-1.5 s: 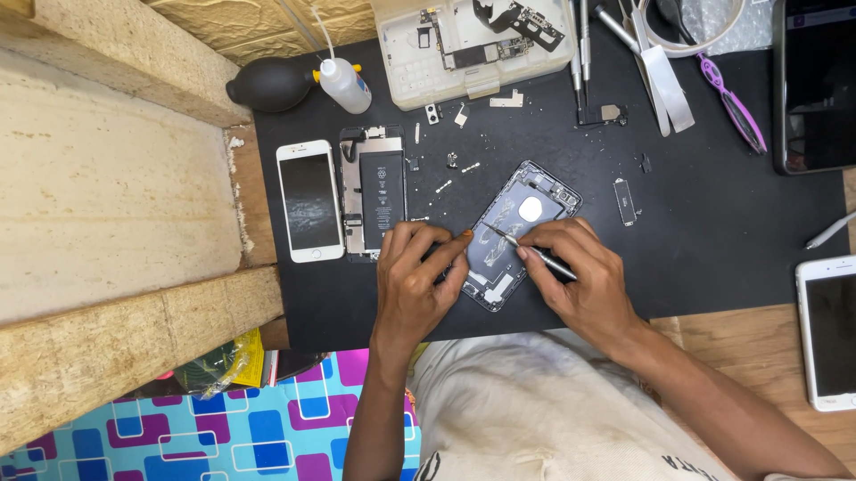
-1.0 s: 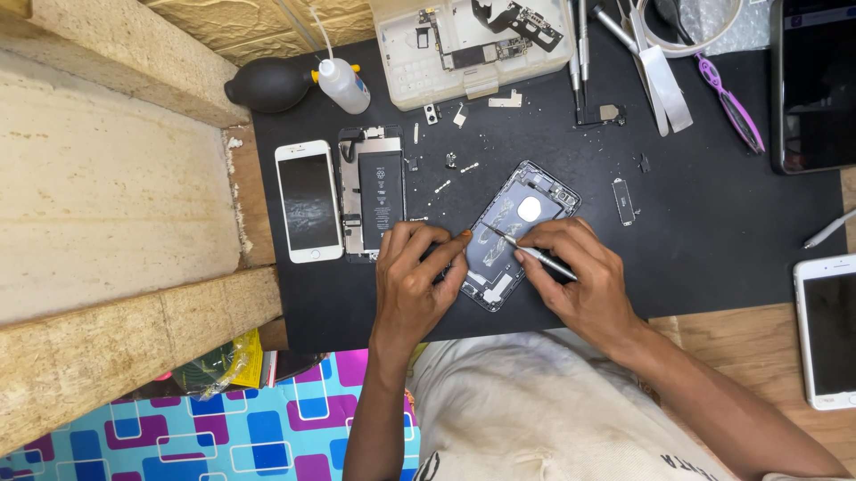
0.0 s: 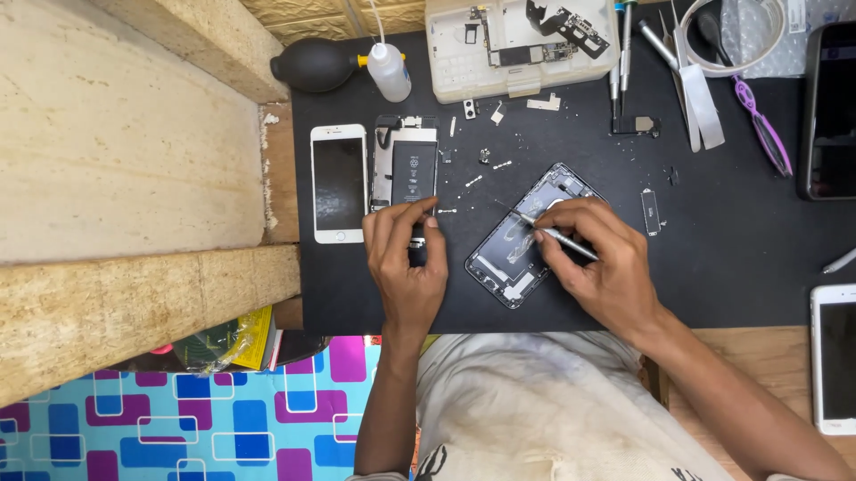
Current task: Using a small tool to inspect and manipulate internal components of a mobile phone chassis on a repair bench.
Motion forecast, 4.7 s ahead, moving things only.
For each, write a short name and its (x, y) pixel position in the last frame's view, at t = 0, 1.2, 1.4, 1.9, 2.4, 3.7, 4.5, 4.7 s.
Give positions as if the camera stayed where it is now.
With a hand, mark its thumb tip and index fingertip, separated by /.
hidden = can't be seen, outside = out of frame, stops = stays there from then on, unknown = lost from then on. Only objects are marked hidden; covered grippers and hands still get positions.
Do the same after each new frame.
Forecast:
slim silver precision tool: (546, 230) (558, 225) (556, 222) (538, 222) (548, 220) (559, 272) (559, 270) (562, 240)
left hand: (427, 219)/(437, 200) (451, 226)/(464, 212) (454, 227)/(467, 212) (453, 225)/(471, 201) (477, 232)/(483, 207) (473, 249)/(483, 243) (521, 315)/(480, 247) (519, 314)/(480, 247)
right hand: (537, 228)/(540, 228) (549, 223)/(548, 221) (548, 222)/(549, 217) (531, 225)/(530, 220) (543, 222)/(541, 217) (567, 264)/(556, 262) (559, 272)/(554, 254) (562, 243)/(556, 240)

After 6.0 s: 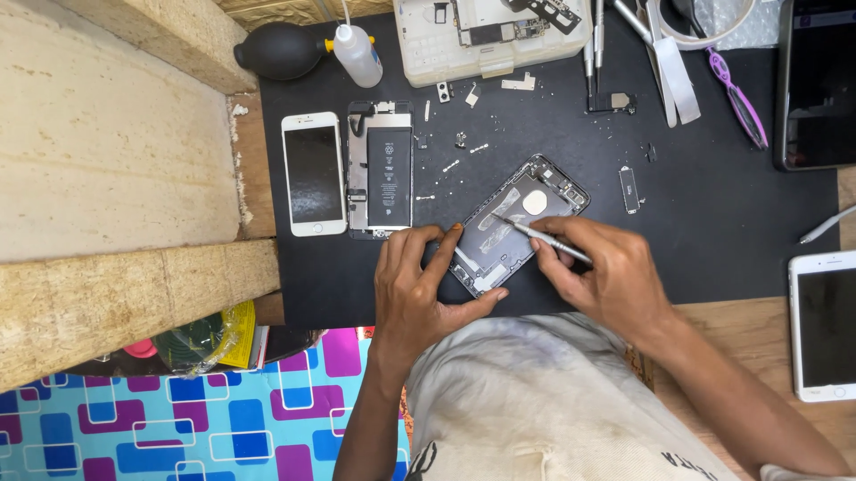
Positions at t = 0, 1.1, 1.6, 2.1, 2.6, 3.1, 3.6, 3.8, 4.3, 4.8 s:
slim silver precision tool: (540, 237) (537, 242) (507, 220) (502, 217) (494, 222) (502, 214) (497, 198) (472, 178) (497, 167) (529, 247)
tiny thin metal bracket: hidden hidden hidden hidden hidden hidden hidden (440, 189) (459, 181) (459, 181)
left hand: (504, 291)/(462, 231) (495, 278)/(463, 235) (484, 275)/(460, 237) (483, 274)/(461, 236) (481, 274)/(457, 239) (481, 272)/(458, 235) (482, 272)/(458, 237) (482, 272)/(458, 237) (486, 280)/(458, 238) (507, 297)/(463, 235)
right hand: (531, 244)/(526, 227) (537, 244)/(535, 238) (512, 217)/(500, 211) (509, 218)/(501, 213) (498, 220)/(502, 213) (505, 220)/(507, 211) (498, 210)/(499, 198) (478, 185)/(478, 176) (492, 179)/(480, 162) (530, 254)/(526, 248)

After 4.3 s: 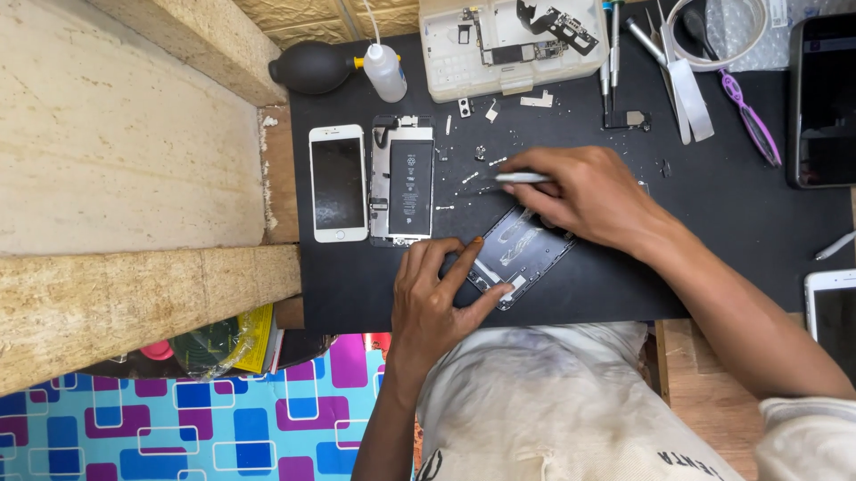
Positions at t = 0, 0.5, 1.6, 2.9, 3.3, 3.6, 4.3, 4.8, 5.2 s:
slim silver precision tool: (519, 178) (549, 255) (548, 254) (551, 252) (550, 251) (550, 250) (550, 250) (557, 254) (545, 229)
left hand: (507, 286)/(481, 244) (527, 304)/(485, 242) (528, 306)/(487, 243) (527, 304)/(489, 241) (526, 304)/(487, 241) (527, 304)/(488, 242) (526, 304)/(487, 242) (526, 311)/(485, 241) (525, 296)/(470, 223)
right hand: (514, 189)/(502, 172) (549, 263)/(546, 256) (545, 254)/(541, 251) (542, 248)/(541, 242) (543, 248)/(544, 247) (543, 248)/(545, 244) (542, 247)/(543, 249) (545, 249)/(550, 250) (535, 225)/(532, 222)

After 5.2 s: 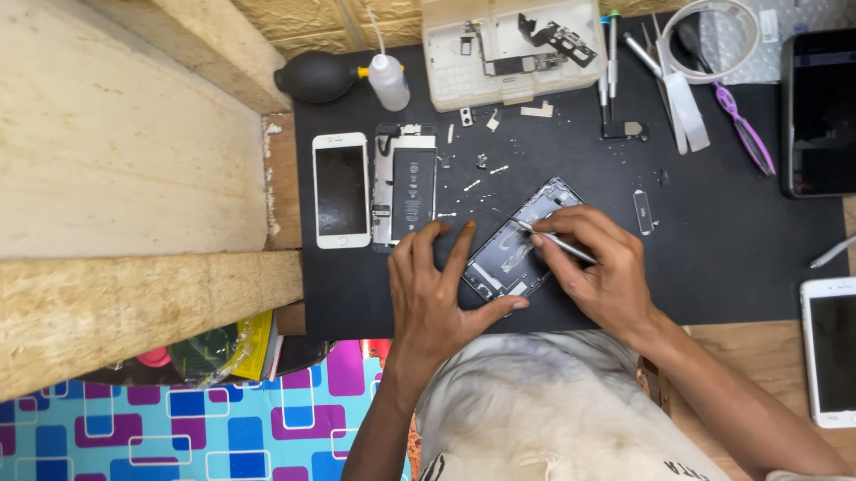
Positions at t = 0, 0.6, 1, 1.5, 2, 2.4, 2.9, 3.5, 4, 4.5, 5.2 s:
slim silver precision tool: (546, 237) (580, 241) (580, 245) (575, 246) (574, 245) (571, 245) (573, 243) (573, 243) (574, 245) (553, 240) (521, 230)
left hand: (526, 302)/(472, 230) (544, 271)/(493, 209) (543, 260)/(496, 207) (527, 258)/(489, 215) (524, 258)/(490, 217) (527, 247)/(497, 210) (514, 245)/(490, 213) (522, 234)/(496, 211) (517, 230)/(494, 209) (456, 228)/(464, 206) (450, 244)/(472, 213)
right hand: (536, 232)/(533, 229) (575, 234)/(576, 236) (571, 238)/(572, 240) (565, 240)/(567, 241) (563, 239)/(565, 241) (560, 239)/(561, 241) (562, 237)/(566, 237) (564, 236)/(565, 237) (565, 237)/(564, 238) (544, 234)/(540, 235) (513, 235)/(511, 233)

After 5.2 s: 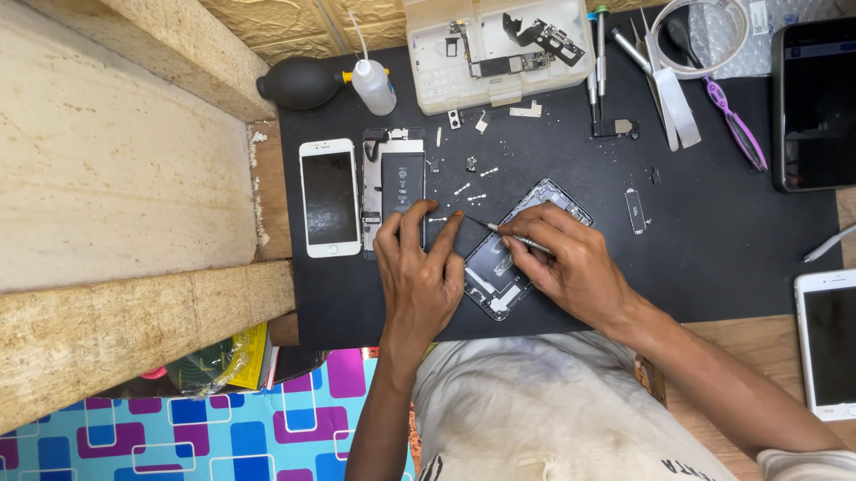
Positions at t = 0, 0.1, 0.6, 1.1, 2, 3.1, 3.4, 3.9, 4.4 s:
slim silver precision tool: (512, 235) (515, 236) (541, 215) (535, 216) (546, 249) (532, 249) (533, 249) (543, 252) (553, 246)
left hand: (441, 251)/(463, 219) (442, 250)/(462, 218) (441, 247)/(457, 212) (455, 243)/(464, 208) (467, 255)/(477, 238) (487, 245)/(486, 237) (488, 243)/(491, 235) (474, 239)/(479, 234) (457, 214)/(470, 209)
right hand: (504, 241)/(502, 239) (508, 238)/(506, 236) (533, 214)/(533, 208) (528, 218)/(524, 213) (541, 250)/(534, 242) (527, 248)/(525, 246) (527, 249)/(523, 247) (532, 249)/(527, 244) (542, 241)/(538, 234)

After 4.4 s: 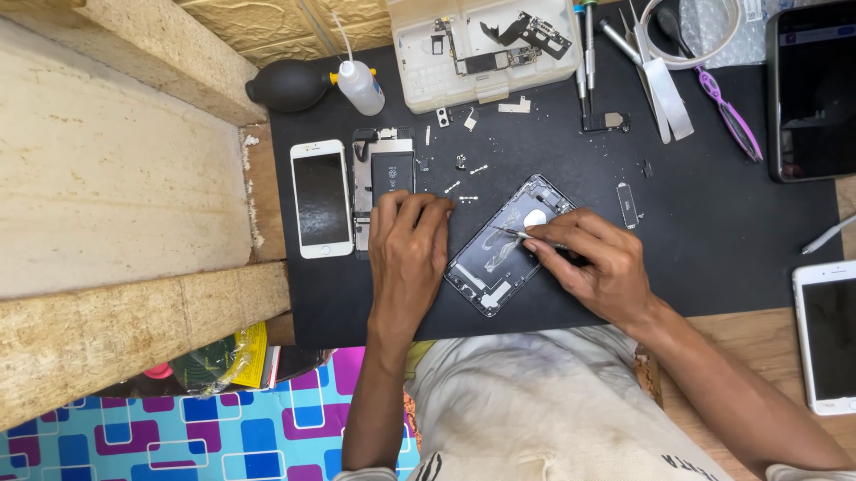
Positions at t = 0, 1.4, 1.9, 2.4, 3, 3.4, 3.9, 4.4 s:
slim silver precision tool: (539, 242) (539, 240) (539, 239) (555, 230) (552, 228) (553, 229) (571, 225) (589, 224)
left hand: (442, 212)/(454, 207) (435, 216)/(452, 204) (437, 217)/(453, 204) (443, 226)/(474, 182) (440, 227)/(468, 179) (442, 228)/(470, 181) (467, 242)/(473, 215) (525, 324)/(468, 248)
right hand: (528, 238)/(523, 231) (527, 237)/(522, 230) (529, 236)/(525, 229) (545, 222)/(544, 221) (544, 221)/(543, 221) (544, 221)/(543, 220) (566, 217)/(561, 214) (581, 217)/(583, 210)

